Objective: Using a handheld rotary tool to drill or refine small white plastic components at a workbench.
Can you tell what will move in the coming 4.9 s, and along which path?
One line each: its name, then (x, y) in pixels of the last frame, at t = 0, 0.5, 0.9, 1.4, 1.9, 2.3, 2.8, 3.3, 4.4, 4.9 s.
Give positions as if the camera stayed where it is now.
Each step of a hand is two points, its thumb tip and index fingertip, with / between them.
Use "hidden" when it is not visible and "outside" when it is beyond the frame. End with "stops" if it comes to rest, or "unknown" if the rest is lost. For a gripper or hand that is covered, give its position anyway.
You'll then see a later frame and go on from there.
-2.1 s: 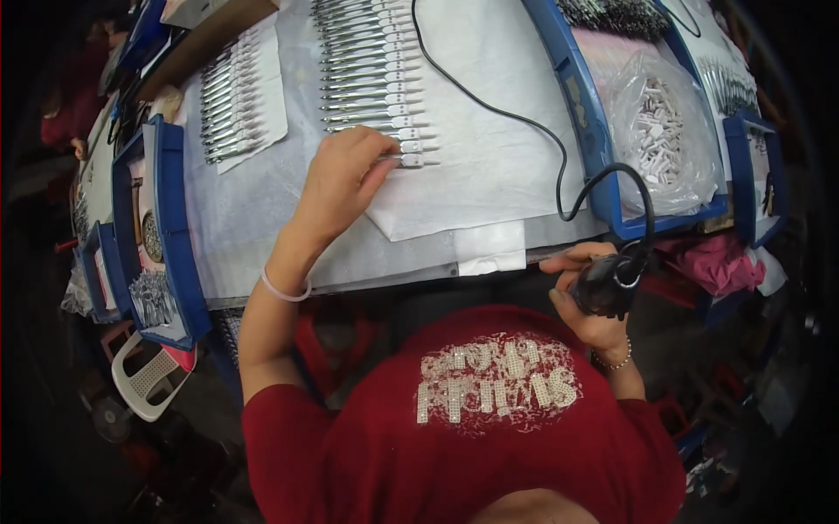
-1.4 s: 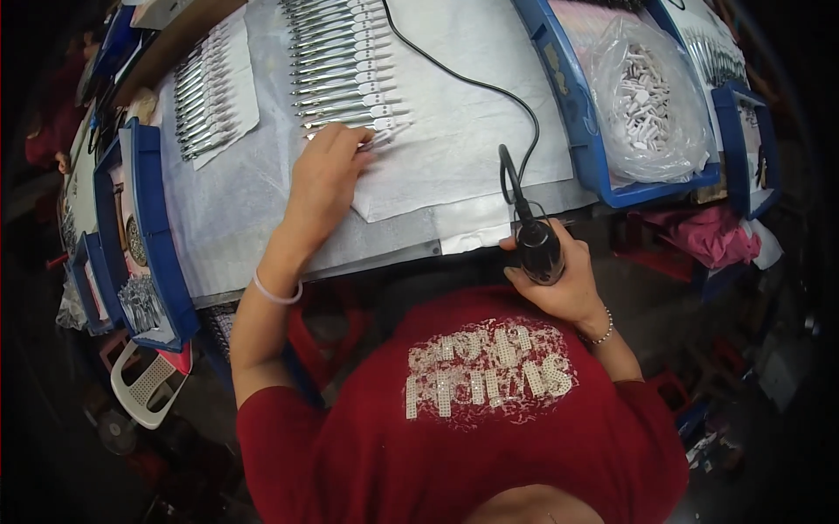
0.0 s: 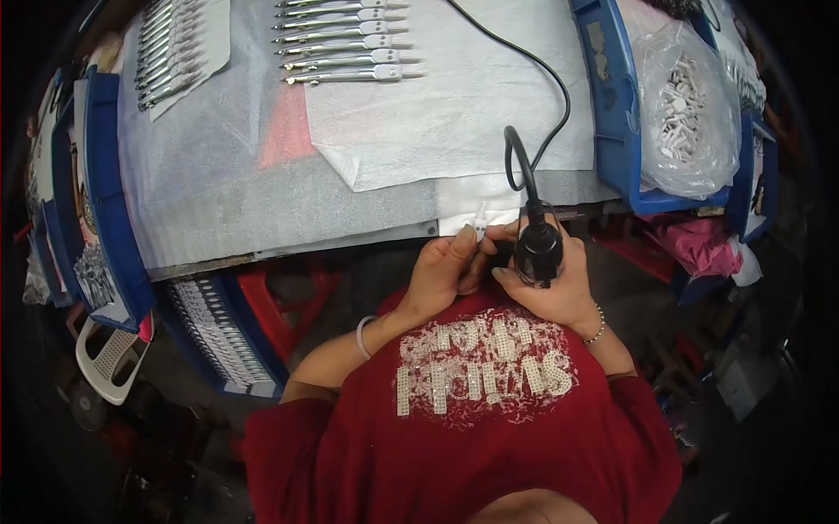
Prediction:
blue and black corded rotary tool: (537, 252) (599, 353) (551, 368) (546, 372) (531, 366) (545, 385) (560, 375) (550, 374) (546, 370) (541, 373)
metal drawing compass with white head: (476, 241) (477, 238) (483, 238) (482, 239) (488, 244) (492, 245) (487, 242) stops
left hand: (464, 228)/(491, 254) (485, 245)/(501, 250) (488, 247)/(506, 252) (490, 250)/(507, 256) (492, 253)/(511, 260) (497, 255)/(507, 278) (495, 250)/(511, 260) stops
right hand: (496, 274)/(510, 228) (555, 398)/(618, 317) (511, 409)/(559, 359) (492, 397)/(542, 364) (477, 401)/(529, 352) (485, 406)/(528, 366) (514, 413)/(567, 351) (491, 404)/(551, 356) (495, 408)/(545, 354) (489, 406)/(539, 352)

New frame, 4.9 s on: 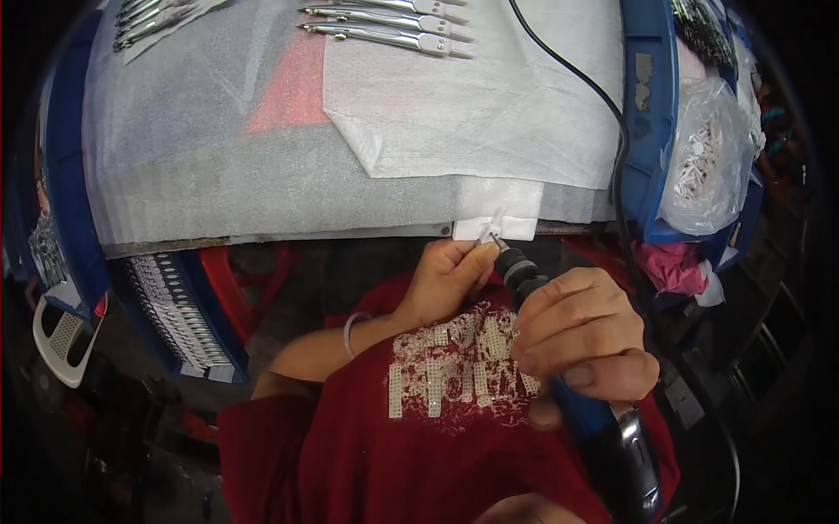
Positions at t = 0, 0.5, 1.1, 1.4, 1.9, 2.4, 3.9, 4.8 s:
blue and black corded rotary tool: (579, 393) (610, 388) (639, 379) (652, 345) (641, 329) (628, 305) (637, 363) (624, 366)
metal drawing compass with white head: (485, 238) (486, 237) (486, 233) (477, 257) (236, 92) hidden hidden hidden
left hand: (490, 250)/(505, 259) (493, 244)/(505, 257) (491, 233)/(501, 254) (482, 236)/(500, 246) (266, 113)/(278, 72) unknown
right hand: (522, 422)/(584, 376) (551, 418)/(617, 363) (585, 406)/(664, 347) (595, 354)/(664, 308) (577, 320)/(636, 278) (562, 290)/(626, 247) (571, 345)/(641, 312) (560, 348)/(615, 311)

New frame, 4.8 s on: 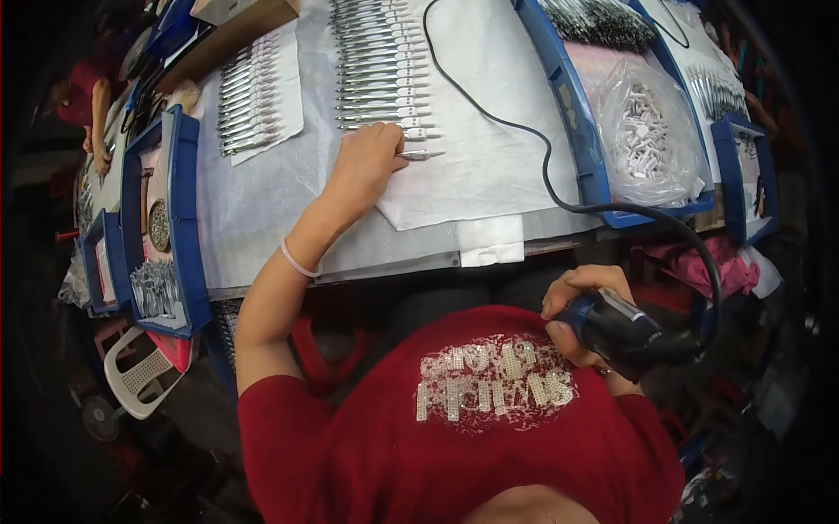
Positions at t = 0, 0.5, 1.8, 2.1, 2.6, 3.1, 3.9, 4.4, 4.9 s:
blue and black corded rotary tool: (606, 327) (572, 288) (541, 278) (585, 303) (534, 316) (528, 320) (520, 328) (525, 319) (525, 317)
metal drawing compass with white head: (404, 156) (454, 260) (490, 274) stops
left hand: (400, 160)/(398, 146) (446, 277)/(454, 259) (487, 266)/(511, 287) (504, 277)/(520, 285) (503, 279)/(518, 291) (505, 281)/(521, 289) (505, 288)/(514, 300) (504, 281)/(518, 290) (505, 282)/(518, 293)
right hand: (543, 326)/(568, 275) (520, 293)/(537, 258) (507, 303)/(514, 267) (557, 335)/(582, 255) (508, 363)/(530, 294) (495, 354)/(525, 309) (475, 353)/(503, 319) (497, 364)/(522, 301) (488, 354)/(524, 302)

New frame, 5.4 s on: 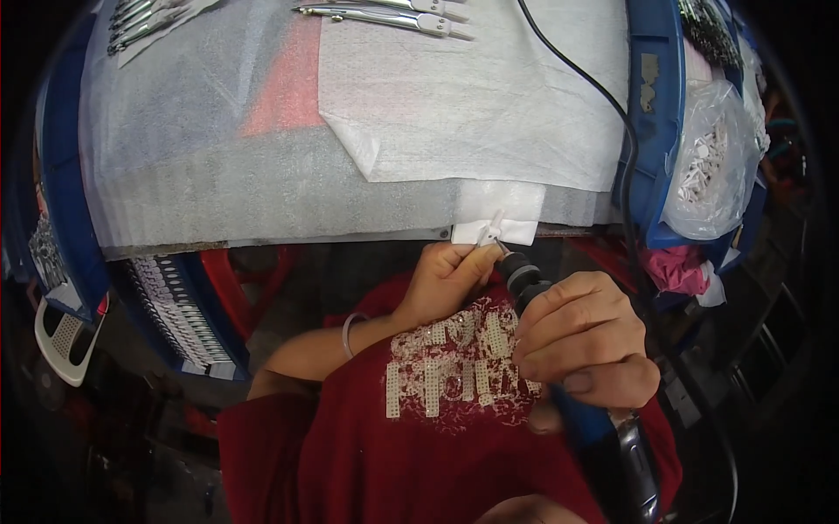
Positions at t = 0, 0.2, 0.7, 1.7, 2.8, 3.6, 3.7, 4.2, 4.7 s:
blue and black corded rotary tool: (581, 398) (585, 398) (579, 398) (601, 399) (617, 209) (679, 304) (678, 299) (667, 276) (633, 279)
metal drawing compass with white head: (485, 241) (484, 239) (485, 239) (486, 238) (497, 264) (522, 294) (526, 287) (409, 150) outside
left hand: (493, 248)/(494, 276) (493, 245)/(492, 276) (490, 249)/(492, 272) (492, 247)/(502, 260) (493, 239)/(508, 281) (518, 250)/(547, 266) (515, 240)/(556, 265) (404, 155)/(439, 115) unknown
right hand: (522, 426)/(582, 381) (528, 425)/(590, 377) (520, 433)/(583, 385) (538, 427)/(605, 378) (564, 240)/(560, 189) (645, 326)/(659, 243) (649, 322)/(656, 236) (604, 292)/(626, 217) (552, 289)/(593, 227)

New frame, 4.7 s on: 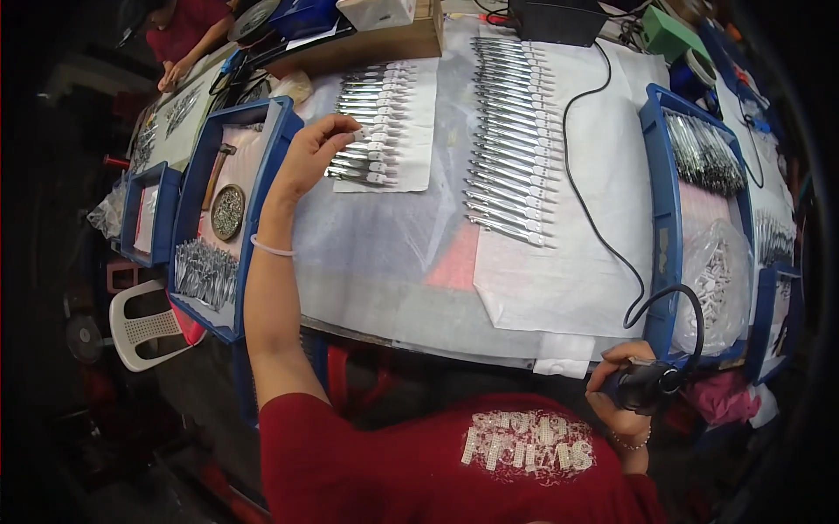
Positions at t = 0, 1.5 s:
blue and black corded rotary tool: (637, 386) (618, 408)
metal drawing compass with white head: (354, 135) (360, 178)
left hand: (349, 134)/(356, 127) (459, 404)/(458, 398)
right hand: (586, 398)/(609, 356) (565, 410)/(586, 374)

